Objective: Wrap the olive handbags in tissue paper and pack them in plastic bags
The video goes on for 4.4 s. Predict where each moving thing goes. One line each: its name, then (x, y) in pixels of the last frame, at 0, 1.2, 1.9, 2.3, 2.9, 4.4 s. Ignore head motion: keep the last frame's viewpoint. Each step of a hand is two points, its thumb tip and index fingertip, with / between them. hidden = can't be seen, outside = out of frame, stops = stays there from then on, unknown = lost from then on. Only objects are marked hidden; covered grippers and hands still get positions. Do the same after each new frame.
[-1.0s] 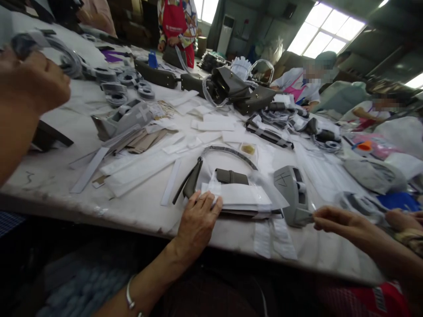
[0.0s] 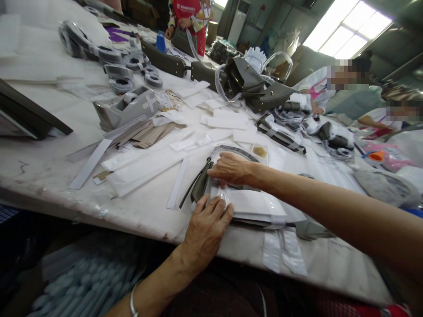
left hand: (225, 216)/(234, 206) (224, 182)/(223, 171) (226, 180)/(221, 180) (201, 164)/(200, 165) (173, 149)/(170, 151) (220, 165)/(210, 177)
right hand: (221, 183)/(216, 176) (247, 207)/(240, 186) (254, 231)/(255, 203) (236, 200)/(233, 177) (202, 191)/(201, 171) (237, 164)/(233, 155)

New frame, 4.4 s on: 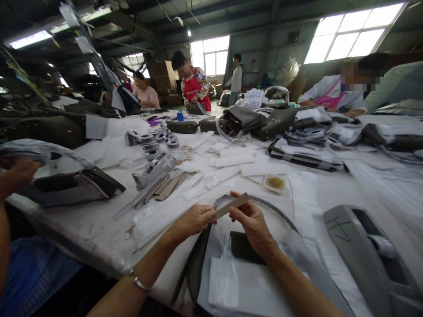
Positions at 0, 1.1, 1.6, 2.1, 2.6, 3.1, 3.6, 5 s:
beige paper strip: (231, 205) (230, 208) (212, 230) (209, 232) (219, 219) (216, 225) (218, 221) (238, 208)
left hand: (218, 209)/(214, 223) (218, 229)/(219, 220) (227, 210)/(227, 206) (217, 208)/(219, 204) (224, 221)/(222, 211) (214, 216)/(218, 219) (216, 223)/(213, 222) (206, 196)/(205, 194)
right hand: (232, 207)/(230, 197) (224, 214)/(226, 210) (216, 229)/(217, 223) (216, 230)/(216, 223) (218, 230)/(216, 219) (218, 232)/(215, 225) (216, 232)/(214, 218) (231, 208)/(234, 205)

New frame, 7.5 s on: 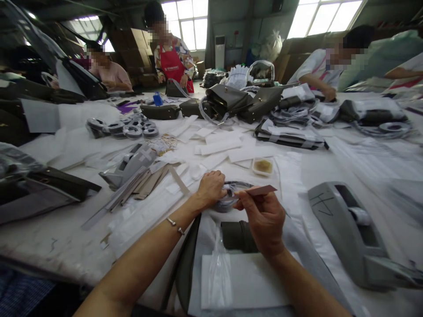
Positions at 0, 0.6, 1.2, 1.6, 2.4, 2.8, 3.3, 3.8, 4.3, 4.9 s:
olive handbag in white wrapping: (241, 260) (241, 260) (241, 260) (241, 260) (241, 260) (241, 260) (241, 260) (248, 267) (248, 270) (247, 271)
beige paper strip: (258, 191) (245, 192) (239, 203) (231, 205) (224, 181) (223, 190) (224, 195) (219, 183) (222, 187) (222, 202)
coiled strap in plastic wrap: (226, 197) (223, 197) (223, 192) (223, 188) (222, 192) (216, 195) (217, 198) (221, 198) (223, 203) (223, 208)
left hand: (226, 189)/(223, 186) (219, 192)/(222, 183) (219, 185)/(220, 180) (218, 184)/(221, 180) (220, 185)/(222, 180) (214, 171)/(213, 187) (225, 177)/(219, 186) (218, 184)/(219, 186) (224, 197)/(222, 197) (224, 208)/(222, 202)
right hand: (240, 194)/(244, 194) (232, 193)/(234, 192) (231, 198)/(228, 199) (228, 201)/(222, 203) (226, 183)/(221, 179) (222, 186)/(217, 182) (221, 189)/(212, 189) (223, 194)/(221, 198) (224, 193)/(225, 186) (225, 201)/(224, 204)

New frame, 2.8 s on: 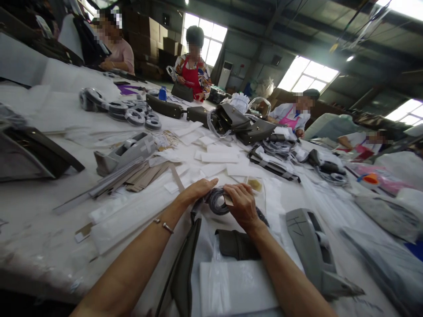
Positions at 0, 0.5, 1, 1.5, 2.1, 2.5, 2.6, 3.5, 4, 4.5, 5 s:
olive handbag in white wrapping: (235, 267) (235, 267) (242, 274) (242, 277) (241, 278) (242, 278) (241, 279) (241, 278) (241, 279) (242, 281) (239, 278)
beige paper strip: (227, 198) (228, 203) (224, 191) (227, 196) (225, 210) (223, 209) (223, 208) (219, 206) (219, 202) (217, 205) (221, 204)
coiled strap in plastic wrap: (219, 202) (221, 205) (222, 206) (224, 211) (225, 216) (223, 216) (223, 216) (219, 215) (214, 214) (213, 214) (217, 215)
left hand: (220, 179)/(214, 194) (229, 187)/(221, 194) (221, 192)/(221, 194) (227, 205)/(224, 205) (225, 215)/(222, 209) (224, 210)/(222, 208) (223, 210)/(222, 208) (220, 213)/(220, 207) (222, 212)/(220, 207) (219, 206)/(218, 204) (227, 213)/(223, 205)
right hand: (227, 194)/(223, 190) (230, 197)/(221, 195) (227, 202)/(224, 205) (228, 202)/(229, 195) (230, 208)/(227, 212) (228, 204)/(224, 207) (228, 204)/(223, 205) (221, 205)/(222, 204) (221, 202)/(222, 203) (222, 209)/(216, 206) (226, 211)/(223, 205)

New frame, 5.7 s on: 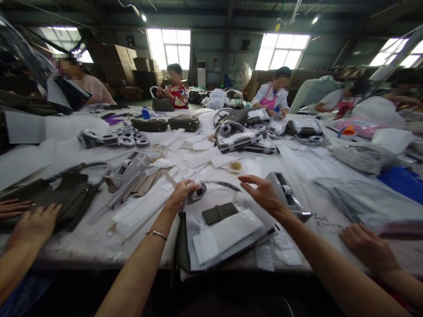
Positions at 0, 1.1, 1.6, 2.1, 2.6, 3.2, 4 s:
olive handbag in white wrapping: (221, 229) (223, 229) (225, 229) (225, 235) (226, 231) (236, 228) (228, 222)
coiled strap in plastic wrap: (196, 192) (200, 189) (182, 188) (168, 187) (171, 188) (205, 187) (211, 188)
left hand: (201, 184)/(198, 184) (199, 183)/(196, 180) (196, 184)/(196, 181) (194, 185)/(196, 182) (195, 186)/(198, 181) (192, 182)/(193, 180) (189, 175)/(192, 172)

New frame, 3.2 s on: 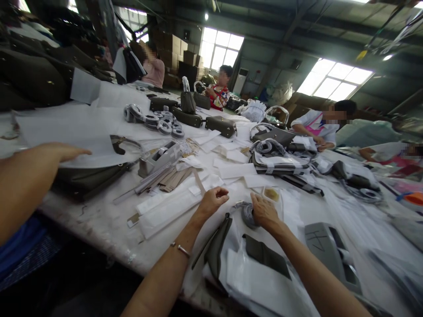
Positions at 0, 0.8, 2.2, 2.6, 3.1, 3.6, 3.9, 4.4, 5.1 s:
olive handbag in white wrapping: (258, 269) (249, 259) stops
coiled strap in plastic wrap: (250, 214) (255, 217) (244, 212) (271, 226) stops
brown hang tag with string: hidden hidden (198, 143) (214, 184) (241, 251) (250, 267) (267, 247) (260, 270) (283, 247)
left hand: (227, 197)/(227, 193) (227, 187)/(229, 185) (203, 126)/(201, 127) (224, 165)/(221, 167) (243, 198)/(238, 197) (244, 217)/(245, 217) (276, 239)/(262, 227) (284, 246)/(268, 230) (282, 259)/(282, 229)
right hand: (257, 206)/(251, 196) (255, 206)/(247, 206) (254, 208)/(243, 204) (248, 203)/(245, 193) (253, 237)/(244, 231) (264, 242)/(253, 242) (282, 227)/(266, 231) (282, 239)/(283, 221) (305, 230)/(301, 234)

